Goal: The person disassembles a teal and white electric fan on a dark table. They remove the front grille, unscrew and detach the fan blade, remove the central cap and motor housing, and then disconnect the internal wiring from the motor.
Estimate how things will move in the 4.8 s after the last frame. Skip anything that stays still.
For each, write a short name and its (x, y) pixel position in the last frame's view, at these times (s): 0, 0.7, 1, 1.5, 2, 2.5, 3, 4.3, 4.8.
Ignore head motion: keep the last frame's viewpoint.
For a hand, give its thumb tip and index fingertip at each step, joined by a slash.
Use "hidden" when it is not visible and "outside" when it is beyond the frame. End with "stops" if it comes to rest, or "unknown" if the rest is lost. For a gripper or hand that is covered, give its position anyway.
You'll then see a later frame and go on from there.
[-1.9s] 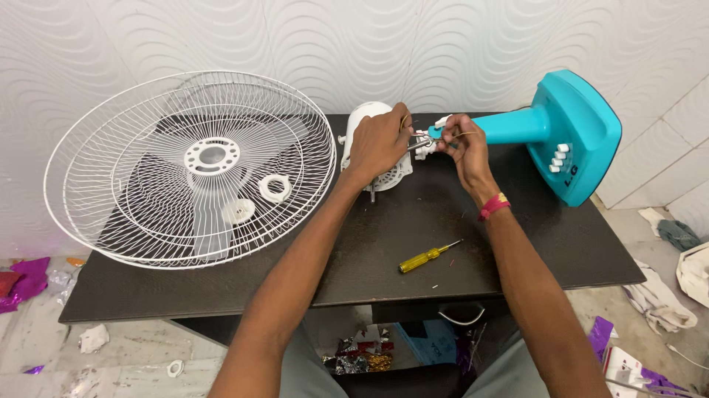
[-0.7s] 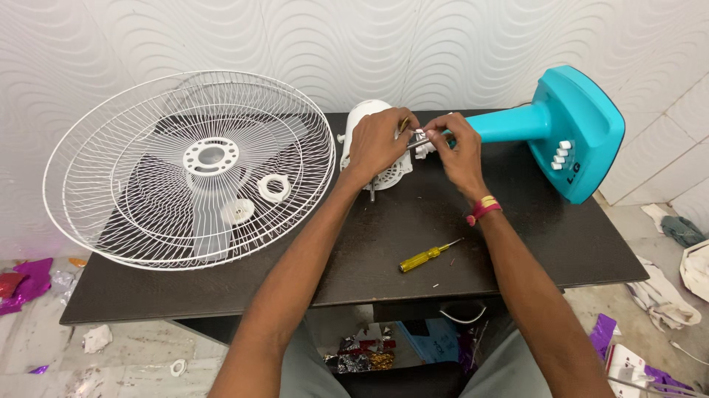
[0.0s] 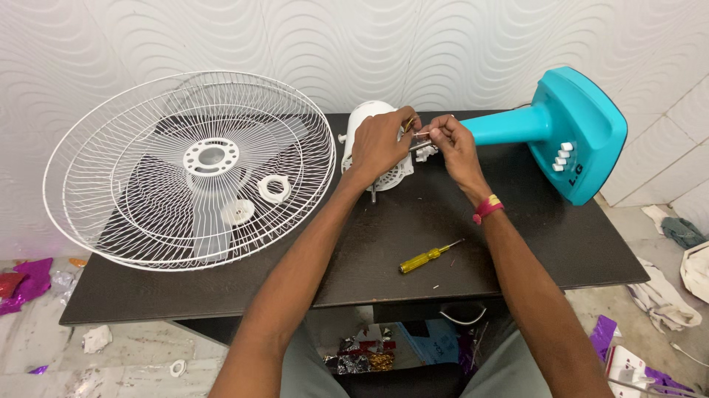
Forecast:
bunch of thin coloured wires: (432, 134) (446, 137) stops
right hand: (430, 129)/(428, 132) (510, 109)/(505, 113) (589, 211)/(586, 219) (517, 274)/(529, 264) (503, 250)/(520, 232) (502, 252)/(526, 236) (518, 303)/(560, 292) (505, 278)/(535, 271) (509, 264)/(532, 252)

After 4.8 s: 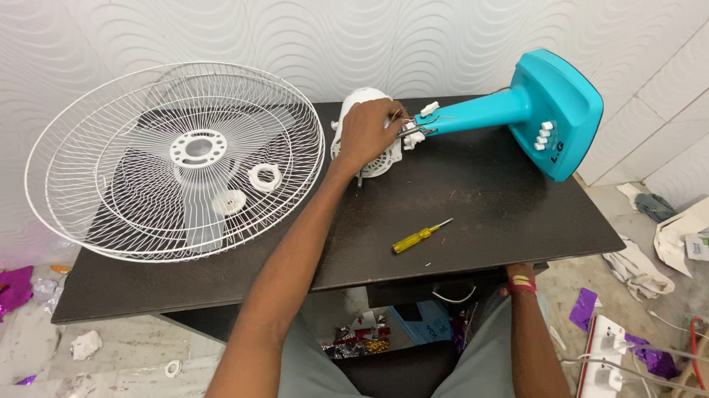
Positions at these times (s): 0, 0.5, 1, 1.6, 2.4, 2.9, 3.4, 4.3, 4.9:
bunch of thin coloured wires: (432, 123) (432, 123) (421, 121) (423, 123) (434, 123) (434, 118) (434, 122) (445, 140) (447, 157)
left hand: (404, 121)/(404, 118) (405, 122)/(403, 118) (405, 120)/(403, 117) (403, 122)/(404, 121) (400, 124)/(403, 118) (404, 131)/(402, 126) (427, 127)/(405, 138) (391, 100)/(383, 106) (404, 119)/(393, 120)
right hand: (496, 247)/(518, 234) (510, 247)/(502, 231) (418, 129)/(420, 118) (418, 133)/(420, 128) (416, 133)/(429, 110) (420, 130)/(435, 113) (429, 132)/(438, 124) (444, 128)/(448, 123) (565, 246)/(560, 252)

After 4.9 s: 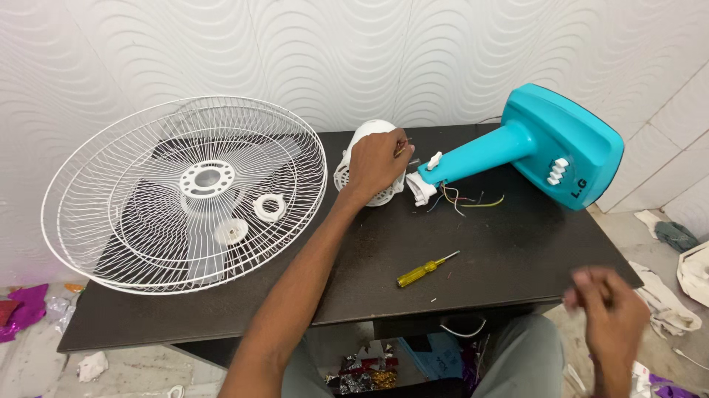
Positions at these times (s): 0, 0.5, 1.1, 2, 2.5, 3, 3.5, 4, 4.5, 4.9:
white fan motor housing: (371, 164) (372, 166) (372, 162) (377, 165) (382, 162) (376, 161) (380, 158) (385, 159) stops
left hand: (412, 150)/(402, 150) (409, 156)/(403, 150) (411, 154)/(405, 148) (411, 180)/(407, 147) (403, 182)/(401, 138) (409, 171)/(391, 139) (396, 146)/(385, 127) (386, 141)/(384, 126) (390, 144)/(388, 127) (393, 147)/(391, 130)
right hand: (581, 278)/(576, 284) (525, 295)/(541, 285) (507, 280)/(524, 264) (467, 219)/(461, 187) (425, 199)/(421, 160) (407, 181)/(404, 149) (401, 180)/(404, 153) (415, 170)/(423, 137) (411, 184)/(414, 154) (411, 188)/(414, 157)

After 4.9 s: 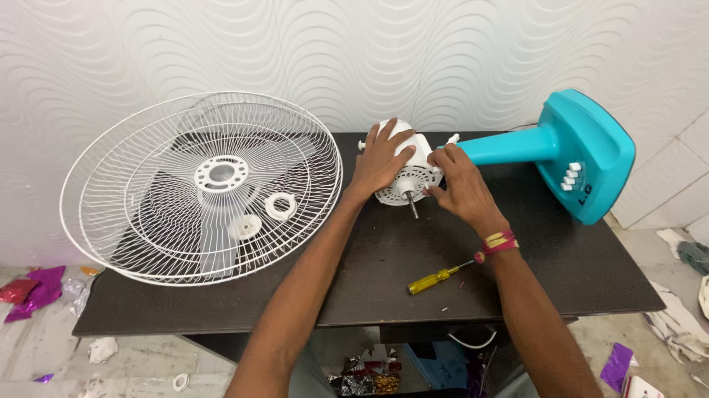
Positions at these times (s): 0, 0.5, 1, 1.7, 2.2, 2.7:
left hand: (411, 150)/(410, 133) (408, 144)/(402, 128) (413, 151)/(385, 123) (411, 155)/(392, 122) (416, 151)/(390, 122) (398, 151)/(375, 122)
right hand: (426, 193)/(431, 162) (401, 187)/(410, 152) (418, 186)/(415, 160) (411, 196)/(415, 167) (411, 197)/(413, 167) (400, 207)/(419, 152)

